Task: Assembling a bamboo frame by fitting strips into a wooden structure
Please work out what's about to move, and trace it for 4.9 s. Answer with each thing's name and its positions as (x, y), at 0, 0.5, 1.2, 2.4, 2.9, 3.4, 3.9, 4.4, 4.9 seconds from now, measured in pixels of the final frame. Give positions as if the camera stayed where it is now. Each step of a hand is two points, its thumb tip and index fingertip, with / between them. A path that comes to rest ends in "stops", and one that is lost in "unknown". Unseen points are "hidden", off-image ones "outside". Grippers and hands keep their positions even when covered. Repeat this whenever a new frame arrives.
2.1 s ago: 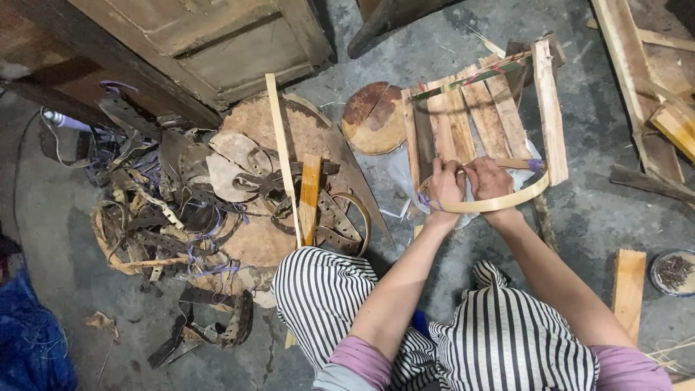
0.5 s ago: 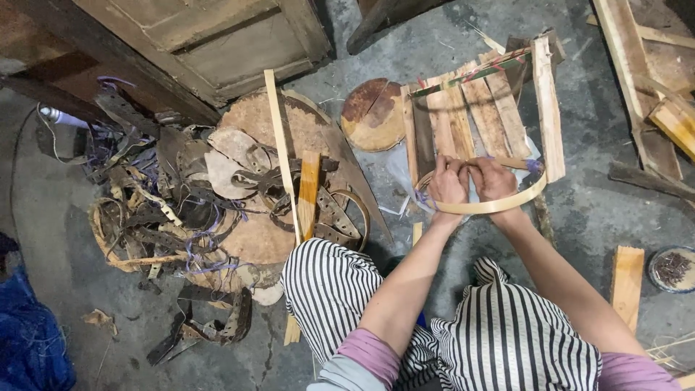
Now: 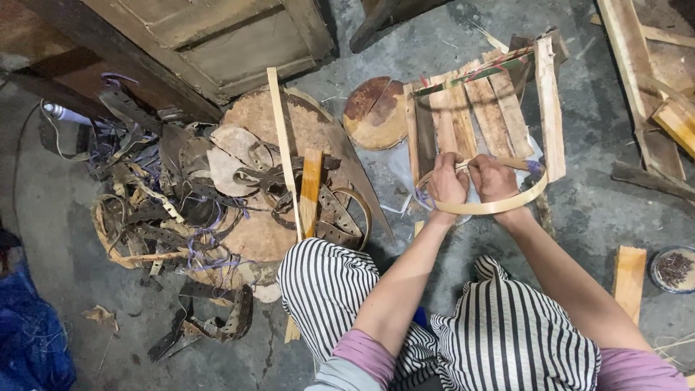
hammer: hidden hidden hidden hidden (571, 348) (578, 343) (517, 223) (484, 187) (481, 187)
right hand: (470, 167)/(471, 164) (471, 165)/(472, 163) (469, 164)/(467, 162) (554, 321)/(582, 314) (568, 359)/(592, 354) (569, 372)/(592, 368) (506, 247)/(521, 239) (477, 212)/(489, 212) (476, 212)/(487, 216)

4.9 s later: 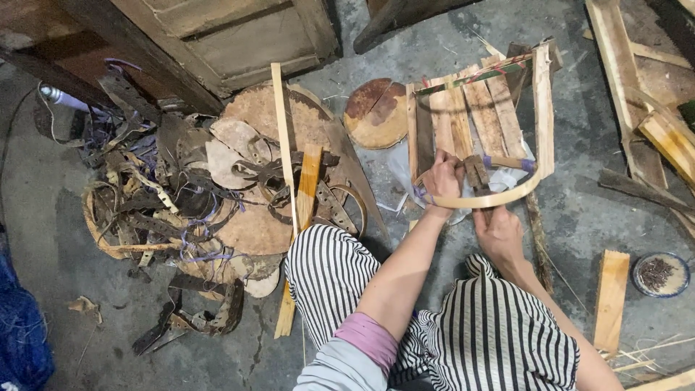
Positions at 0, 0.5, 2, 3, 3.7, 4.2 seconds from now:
hammer: (481, 186) (486, 185) (518, 230) (562, 248) stops
right hand: (473, 212)/(484, 217) (473, 212)/(485, 216) (516, 251)/(530, 238) (467, 168)/(473, 167) (474, 174)/(478, 168) (474, 172)/(472, 161)

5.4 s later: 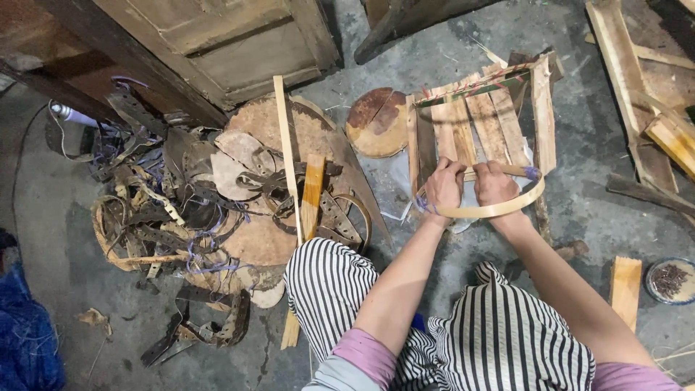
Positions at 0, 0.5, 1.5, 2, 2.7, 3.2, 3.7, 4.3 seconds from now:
right hand: (480, 174)/(476, 169) (481, 174)/(476, 168) (475, 171)/(471, 152) (467, 171)/(466, 152) (469, 171)/(470, 157) (467, 170)/(470, 167) (466, 170)/(467, 169) (473, 176)/(472, 169)

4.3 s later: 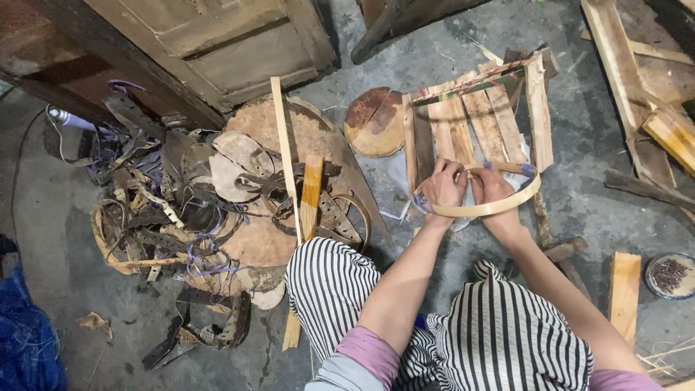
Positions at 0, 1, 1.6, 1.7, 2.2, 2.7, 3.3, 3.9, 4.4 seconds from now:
hammer: (567, 262) (573, 273) (519, 239) (506, 226) (483, 200) (485, 195) stops
right hand: (472, 178)/(471, 172) (581, 310)/(597, 305) (512, 268)/(529, 256) (502, 260)/(519, 251) (478, 231)/(496, 223) (480, 229)/(499, 219) stops

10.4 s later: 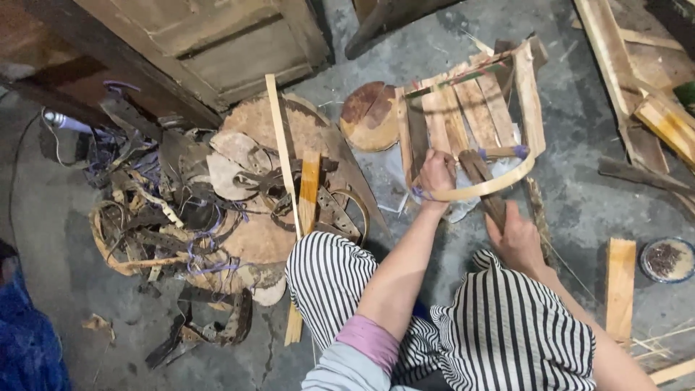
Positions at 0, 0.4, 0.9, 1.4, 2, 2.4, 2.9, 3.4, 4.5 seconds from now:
wooden slat frame with bamboo hoop: (469, 123) (470, 123) (468, 120) (468, 122) (470, 124) (466, 128) (461, 122) (458, 117) (456, 140)
hammer: (484, 185) (483, 181) (507, 226) (582, 287) hidden hidden hidden hidden hidden
left hand: (450, 161)/(452, 163) (450, 159)/(450, 162) (450, 159)/(450, 161) (451, 160)/(450, 161) (463, 168)/(451, 165) (462, 166)/(457, 163) (468, 161)/(461, 160) (467, 188)/(461, 188) (403, 161)/(407, 163)
right hand: (483, 216)/(502, 213) (481, 212)/(498, 210) (506, 243)/(522, 252) (537, 242)/(542, 236) (511, 189)/(513, 188) (510, 115)/(554, 77) (498, 96)/(530, 50) (497, 99)/(518, 38) (498, 136)/(526, 80)

